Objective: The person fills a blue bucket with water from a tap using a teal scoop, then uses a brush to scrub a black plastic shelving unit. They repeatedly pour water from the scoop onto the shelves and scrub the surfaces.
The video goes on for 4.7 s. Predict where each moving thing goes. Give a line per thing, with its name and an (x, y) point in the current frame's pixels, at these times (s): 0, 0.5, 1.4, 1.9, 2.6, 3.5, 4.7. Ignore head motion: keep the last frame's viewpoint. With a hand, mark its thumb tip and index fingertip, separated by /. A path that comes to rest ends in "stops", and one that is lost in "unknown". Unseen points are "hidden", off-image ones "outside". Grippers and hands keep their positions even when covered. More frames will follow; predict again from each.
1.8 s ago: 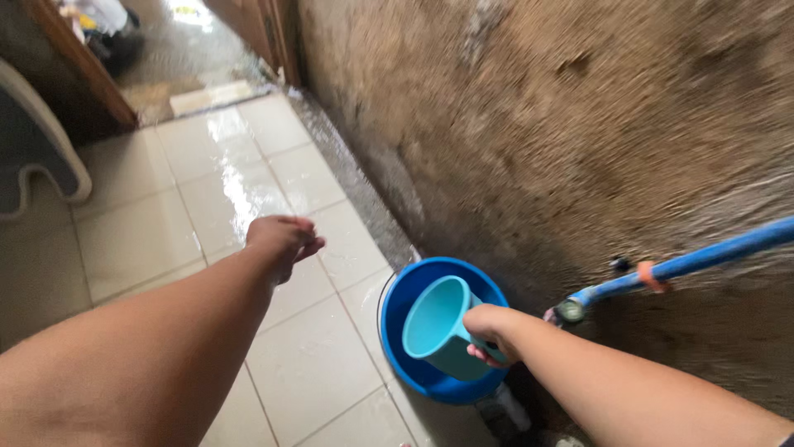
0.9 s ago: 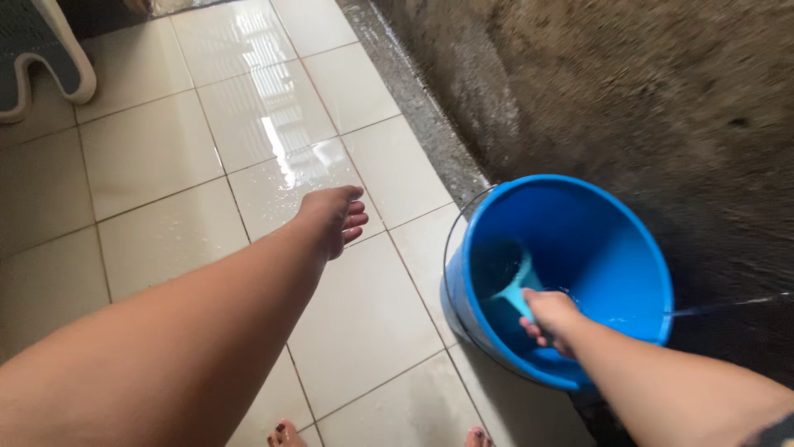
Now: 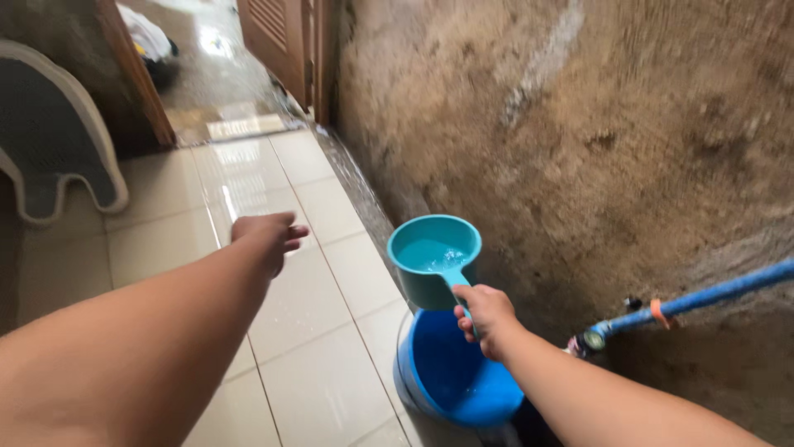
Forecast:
teal plastic scoop: (434, 258) (109, 102) (337, 43) (488, 267) (525, 377) (506, 425) outside
blue plastic bucket: (459, 366) (459, 366) (459, 366) (459, 366) (459, 366) (459, 366) outside
left hand: (289, 216)/(290, 225) (48, 202)/(53, 208) (294, 118)/(288, 126) (437, 238)/(421, 243) (564, 340)/(546, 339) (493, 381)/(482, 362) outside
right hand: (456, 288)/(461, 298) (217, 176)/(238, 162) (383, 139)/(389, 125) (514, 296)/(505, 306) (539, 409)/(528, 425) outside outside

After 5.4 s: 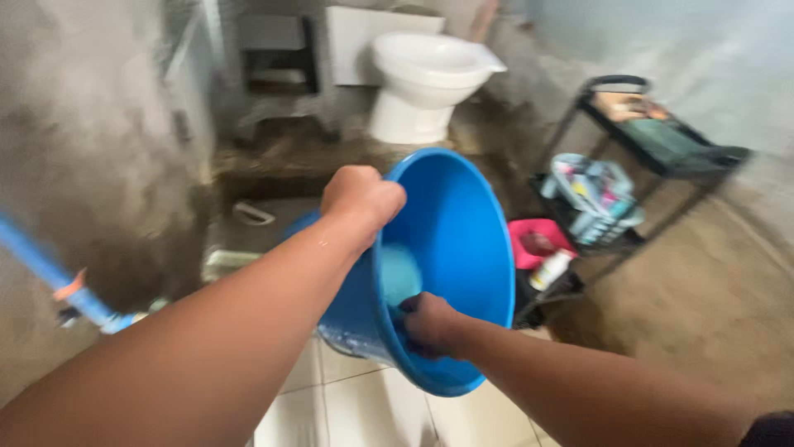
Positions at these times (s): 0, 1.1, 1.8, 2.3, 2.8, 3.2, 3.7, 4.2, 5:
teal plastic scoop: (397, 276) outside outside outside outside outside outside outside outside
blue plastic bucket: (416, 276) outside outside outside outside outside outside outside outside
left hand: (388, 205)/(382, 203) (613, 325)/(604, 348) (688, 444)/outside outside (574, 395)/(563, 430) outside (573, 427)/(517, 434) (462, 383)/(450, 391) (470, 369)/(455, 373)
right hand: (409, 322)/(403, 324) outside outside outside outside outside outside outside outside

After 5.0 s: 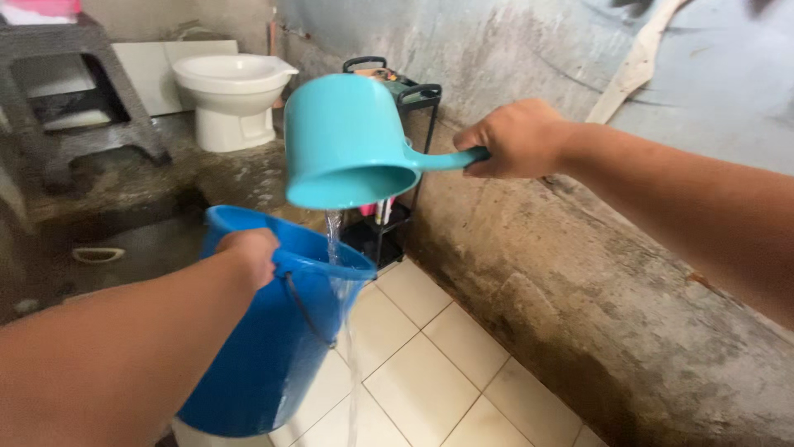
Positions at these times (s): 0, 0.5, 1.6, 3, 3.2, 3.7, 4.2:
teal plastic scoop: (347, 142) (334, 269) (574, 316) (580, 321) (557, 300) (540, 325) (564, 279)
blue plastic bucket: (273, 325) (333, 300) (421, 341) (577, 360) (619, 354) (597, 324) (404, 348)
left hand: (271, 237)/(266, 247) (310, 218)/(301, 225) (444, 264)/(438, 270) (551, 289)/(541, 286) (586, 266)/(579, 261) (556, 263)/(550, 255) (389, 267)/(380, 280)
right hand: (470, 181)/(473, 173) (413, 282)/(380, 274) (632, 340)/(631, 352) (651, 373)/(636, 359) (621, 354)/(594, 338) (566, 321)/(576, 334) (596, 256)/(610, 266)

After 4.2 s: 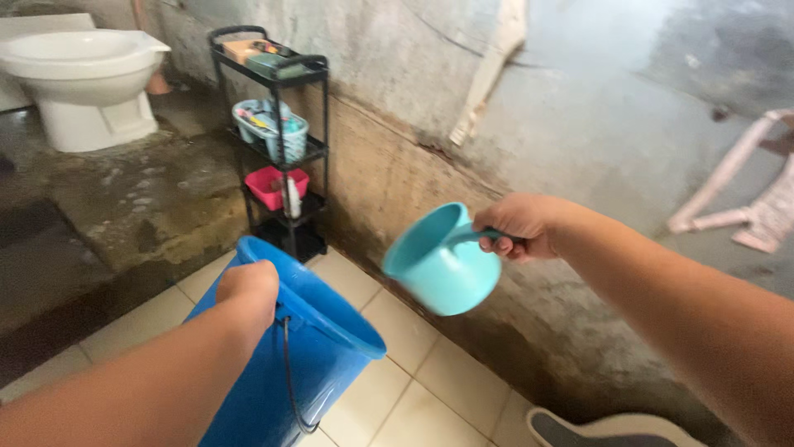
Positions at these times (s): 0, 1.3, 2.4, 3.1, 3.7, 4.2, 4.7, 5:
teal plastic scoop: (443, 260) (80, 123) (221, 155) (207, 169) (136, 197) (15, 236) outside outside
blue plastic bucket: (292, 354) (109, 289) (314, 232) (411, 208) (357, 201) (149, 274) (26, 357) outside
left hand: (264, 266)/(261, 281) (154, 169)/(162, 187) (225, 186)/(224, 188) (218, 188)/(212, 191) (157, 219)/(148, 224) (18, 249)/(23, 260) outside outside
right hand: (475, 230)/(486, 241) (114, 201)/(131, 195) (327, 214)/(319, 212) (366, 173)/(368, 180) (325, 175)/(323, 182) (188, 252)/(170, 262) (112, 318)/(97, 336) (63, 353)/(48, 372)

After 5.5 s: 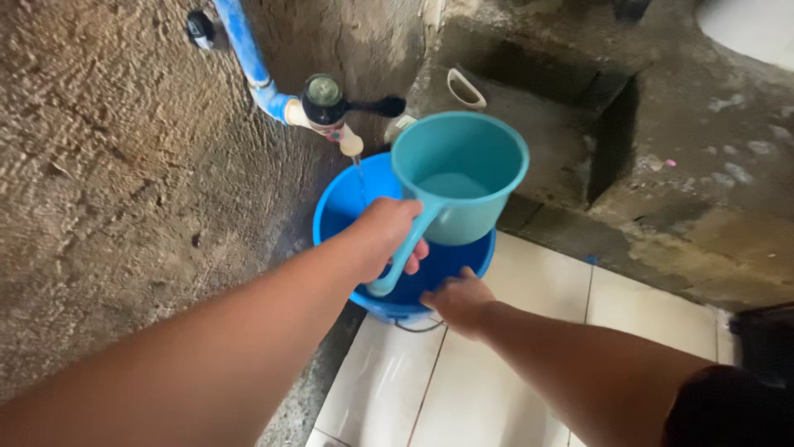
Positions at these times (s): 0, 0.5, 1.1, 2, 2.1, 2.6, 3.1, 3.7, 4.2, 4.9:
teal plastic scoop: (459, 174) (358, 228) (370, 211) (360, 224) (380, 218) (373, 240) (359, 242) (662, 103) (718, 11) (414, 244)
blue plastic bucket: (403, 248) (435, 293) stops
black tap lever handle: (366, 106) (366, 106) (375, 133) (372, 177) stops
left hand: (416, 207)/(426, 232) (374, 269)/(359, 287) (367, 273)/(353, 271) (394, 274)/(388, 291) (374, 245)/(373, 260) (372, 232)/(373, 237) (368, 238)/(363, 224) (528, 134)/(527, 150) (586, 132)/(585, 144) (390, 227)/(400, 248)
right hand: (446, 315)/(432, 310) (394, 171)/(398, 163) (401, 139)/(372, 131) (383, 260)/(376, 269) (399, 256)/(394, 265) (408, 266)/(412, 287) (409, 267)/(426, 290) (727, 121)/(690, 147) (793, 37)/(774, 64) (436, 283)/(465, 297)

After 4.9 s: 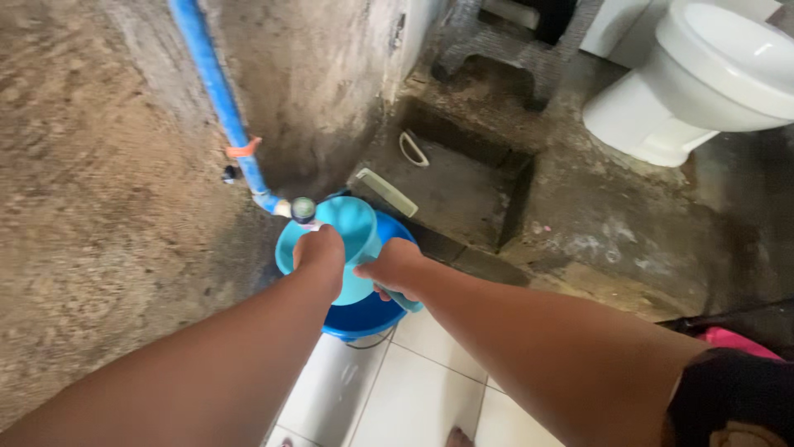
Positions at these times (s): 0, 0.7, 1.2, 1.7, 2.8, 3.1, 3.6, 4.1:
teal plastic scoop: (341, 242) (313, 257) (355, 283) (558, 166) (333, 252) (333, 259) (344, 274) (463, 251)
black tap lever handle: (328, 199) (328, 199) (328, 199) (328, 199) (328, 188) (332, 189) (339, 219) (285, 215)
left hand: (324, 228)/(334, 247) (304, 260)/(293, 259) (330, 249)/(324, 248) (358, 218)/(366, 233) (331, 197)/(296, 178) (350, 194)/(325, 186) (335, 202)/(323, 217) (422, 199)/(376, 206)
right hand: (357, 273)/(379, 285) (331, 296)/(355, 300) (385, 273)/(391, 286) (586, 208)/(557, 213) (341, 276)/(366, 290) (343, 279)/(370, 290) (371, 295)/(396, 304) (488, 271)/(496, 288)

